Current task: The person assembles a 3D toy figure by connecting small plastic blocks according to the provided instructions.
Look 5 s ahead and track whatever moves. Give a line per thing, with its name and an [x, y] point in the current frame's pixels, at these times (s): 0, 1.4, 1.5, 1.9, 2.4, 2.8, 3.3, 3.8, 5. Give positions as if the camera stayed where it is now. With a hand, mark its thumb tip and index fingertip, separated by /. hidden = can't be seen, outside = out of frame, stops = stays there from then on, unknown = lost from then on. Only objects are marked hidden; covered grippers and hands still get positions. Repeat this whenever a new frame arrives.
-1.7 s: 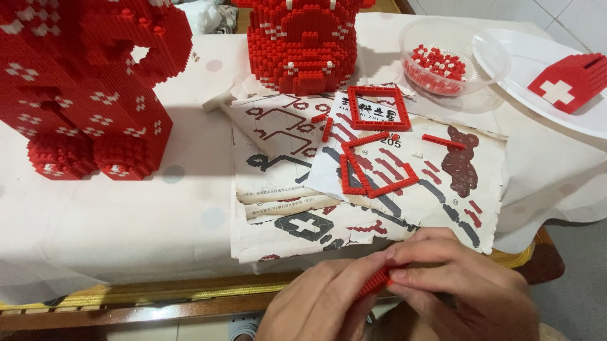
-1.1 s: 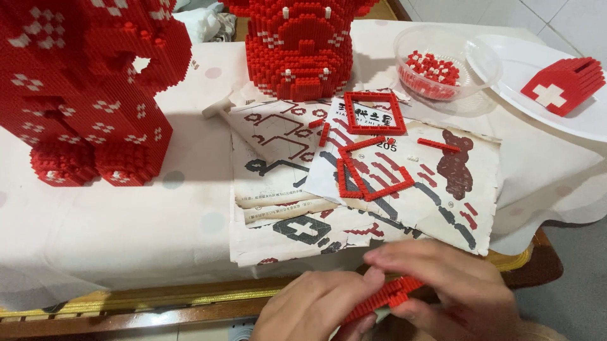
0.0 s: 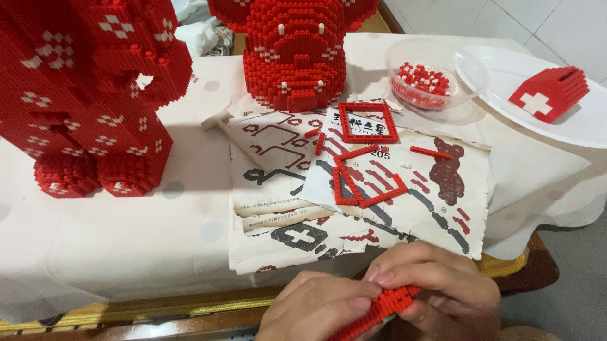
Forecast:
red block panel with thin arm and white studs: [379, 311] [395, 324] [398, 325] [402, 322] [332, 273] [396, 265] [391, 277] [374, 300] [313, 287]
left hand: [385, 311]/[373, 303] [398, 307]/[386, 315] [398, 301]/[388, 319] [402, 306]/[391, 315] [343, 299]/[320, 254] [372, 306]/[384, 273] [355, 285]/[350, 258] [352, 316]/[357, 281] [304, 247]/[306, 223]
right hand: [405, 310]/[381, 281] [414, 329]/[395, 300] [419, 332]/[397, 308] [425, 328]/[403, 306] [376, 329]/[367, 240] [416, 272]/[384, 241] [431, 285]/[372, 267] [388, 308]/[371, 311] outside/[376, 328]

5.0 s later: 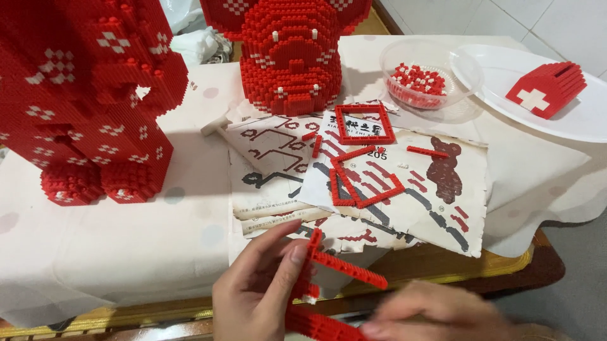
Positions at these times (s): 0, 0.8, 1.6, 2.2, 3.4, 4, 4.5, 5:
red block panel with thin arm and white studs: [308, 289] [313, 286] [218, 290] [206, 314] [174, 279] [127, 299] [150, 292] [163, 270]
short red block strip: [317, 146] [317, 146] [317, 146] [317, 146] [317, 146] [314, 145] [333, 141] [314, 148]
small red block piece: [308, 136] [308, 136] [301, 139] hidden [276, 166] stops
left hand: [298, 250]/[301, 226] [314, 277]/[312, 253] [237, 253]/[246, 250] [226, 301]/[249, 271] [188, 263]/[195, 235] [152, 279]/[163, 243] [170, 273]/[182, 240] [182, 236]/[177, 206]
right hand: outside/[371, 328] [338, 303]/[329, 282] [308, 135]/[302, 128] [301, 142]/[299, 139] [326, 142]/[324, 125] [315, 150]/[309, 143] [328, 151]/[312, 138] [386, 173]/[376, 164]

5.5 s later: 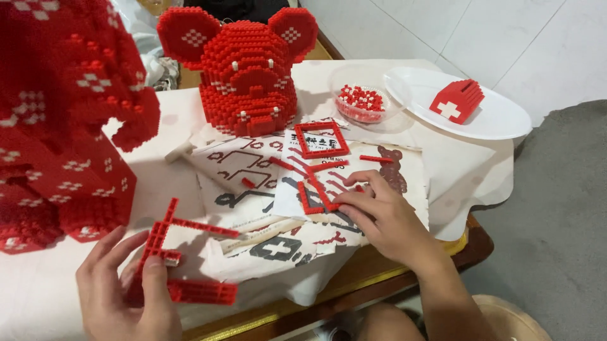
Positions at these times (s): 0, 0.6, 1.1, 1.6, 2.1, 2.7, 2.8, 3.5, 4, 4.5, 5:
red block panel with thin arm and white studs: [169, 260] [183, 238] [190, 238] stops
open red block frame: [334, 187] [427, 146] [433, 155] [455, 152] [457, 155] [473, 155] [472, 156] [490, 156] [475, 154] [443, 137] [483, 159]
closed square red block frame: [321, 139] [321, 139] [321, 139] [321, 139] [321, 139] [321, 139] [321, 139] [321, 139] [321, 139] [317, 139] [301, 144]
long red block strip: [377, 159] [377, 159] [377, 159] [377, 159] [377, 159] [377, 159] [377, 159] [393, 142] [400, 136] stops
left hand: [152, 255]/[141, 233] [136, 232]/[141, 231] [369, 193]/[360, 167] [340, 176]/[352, 173] [384, 99]/[374, 105] [386, 89]/[381, 86] [391, 82]/[384, 79] [379, 154]/[377, 148] [378, 154]/[383, 143] [330, 155]/[326, 154] [319, 167]/[315, 160]
right hand: [347, 209]/[337, 200] [444, 165]/[441, 160] [461, 176]/[453, 171] [486, 172]/[477, 169] [485, 173]/[477, 170] [502, 174]/[492, 171] [500, 174]/[493, 171] [519, 177]/[509, 173] [494, 172]/[490, 170] [448, 163]/[446, 155] [521, 179]/[519, 173]

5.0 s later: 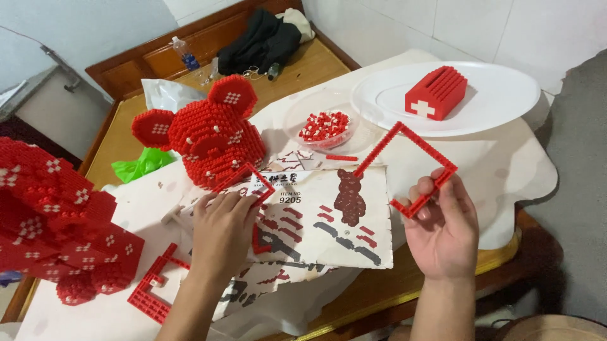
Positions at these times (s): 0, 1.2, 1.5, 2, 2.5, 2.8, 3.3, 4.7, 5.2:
open red block frame: [408, 169] [394, 181] [361, 185] [374, 185] [372, 192] [359, 200] [355, 206] [317, 250] [312, 272]
closed square red block frame: [247, 188] [247, 200] stops
left hand: [257, 207]/[256, 201] [286, 227]/[290, 210] [360, 238]/[363, 245] [347, 241]/[344, 233] [335, 244]/[336, 238] [328, 246]/[327, 248] [330, 259]/[327, 254] [238, 232]/[250, 215] [270, 257]/[280, 273]
right hand: [447, 185]/[436, 181] [439, 199]/[425, 191] [403, 206]/[395, 199] [377, 222]/[374, 213] [364, 232]/[361, 228] [354, 242]/[348, 236] [352, 249]/[346, 246] [342, 280]/[349, 288] [337, 300]/[352, 309]

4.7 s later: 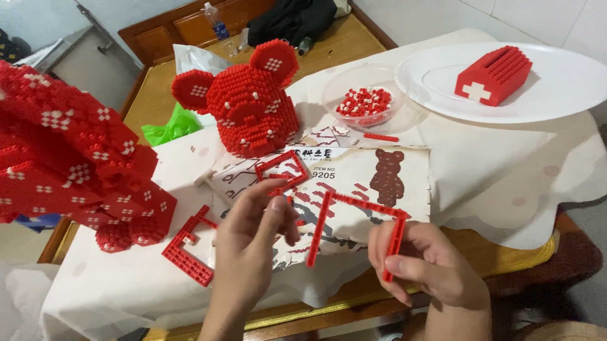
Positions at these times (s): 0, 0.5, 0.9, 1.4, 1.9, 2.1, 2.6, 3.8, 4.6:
open red block frame: [360, 227] [355, 249] [363, 236] [365, 246] [375, 226] [386, 220] [383, 203] [363, 198] [330, 175]
left hand: [279, 202]/[290, 186] [314, 229]/[319, 246] [340, 242]/[339, 247] [345, 247]/[343, 252] [316, 195]/[313, 209] [321, 144]/[317, 164] [292, 133]/[300, 121] [373, 206]/[363, 216] outside
right hand: [387, 260]/[390, 270] [378, 280]/[390, 291] [362, 240]/[362, 238] [363, 245]/[360, 248] [381, 214]/[355, 215] [396, 209]/[367, 198] [395, 203]/[390, 192] [410, 244]/[398, 246] outside

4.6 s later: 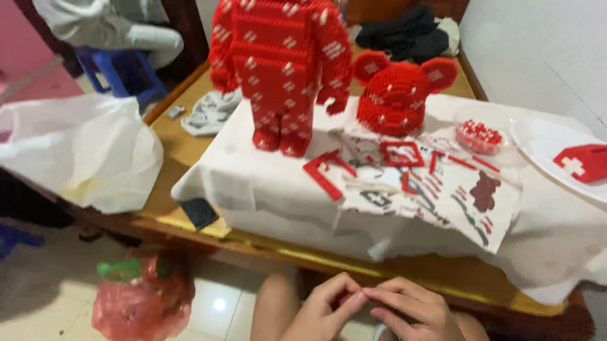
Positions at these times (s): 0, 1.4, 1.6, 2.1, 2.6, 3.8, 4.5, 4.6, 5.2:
red block panel with thin arm and white studs: [325, 173] [299, 156] [324, 142] outside outside outside outside outside outside
left hand: [364, 295]/[359, 303] [315, 333]/[320, 329] [312, 336]/[319, 327] outside outside outside outside outside outside
right hand: [374, 315]/[369, 294] [297, 173]/[305, 166] [326, 167]/[327, 153] outside outside outside outside outside outside

